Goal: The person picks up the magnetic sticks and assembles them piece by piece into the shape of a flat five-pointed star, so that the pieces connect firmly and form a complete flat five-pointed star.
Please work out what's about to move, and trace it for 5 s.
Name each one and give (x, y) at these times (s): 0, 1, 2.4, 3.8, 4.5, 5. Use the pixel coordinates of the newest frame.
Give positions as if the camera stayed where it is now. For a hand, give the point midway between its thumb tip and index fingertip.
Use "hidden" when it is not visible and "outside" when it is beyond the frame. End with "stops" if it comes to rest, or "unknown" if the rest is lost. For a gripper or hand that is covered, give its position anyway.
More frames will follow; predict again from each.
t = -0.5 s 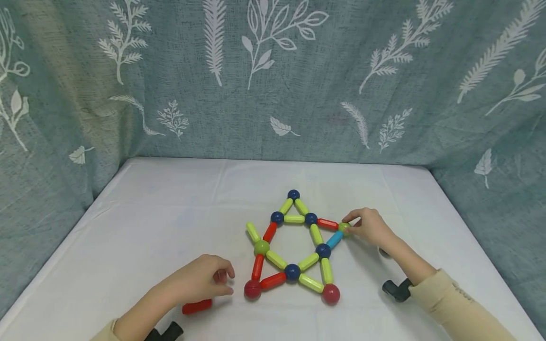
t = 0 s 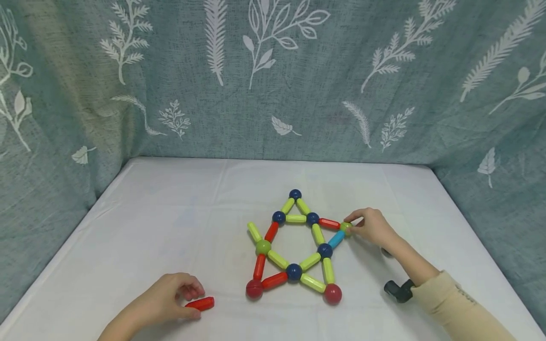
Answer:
red magnetic stick: (200, 305) (230, 233) (262, 217) (282, 204) (310, 205) (310, 205)
left hand: (195, 302) (221, 232) (242, 220) (232, 249) (242, 219) (243, 218)
right hand: (333, 225) (333, 225) (333, 225) (337, 257) (332, 288) (359, 248)

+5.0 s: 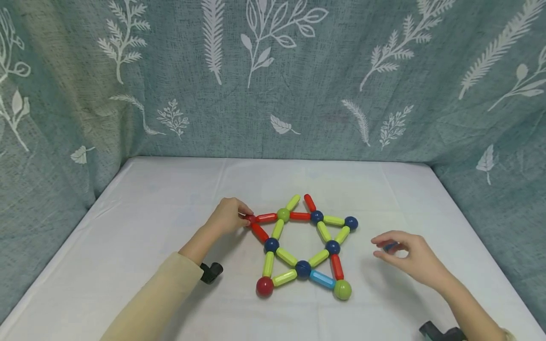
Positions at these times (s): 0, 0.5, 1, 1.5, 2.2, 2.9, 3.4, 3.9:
dark blue magnetic ball: (390, 246) (390, 246) (387, 241) (337, 192) (303, 186) (299, 192) stops
right hand: (358, 246) (376, 237) (371, 237) (326, 190) (290, 184) (289, 190) (290, 192) unknown

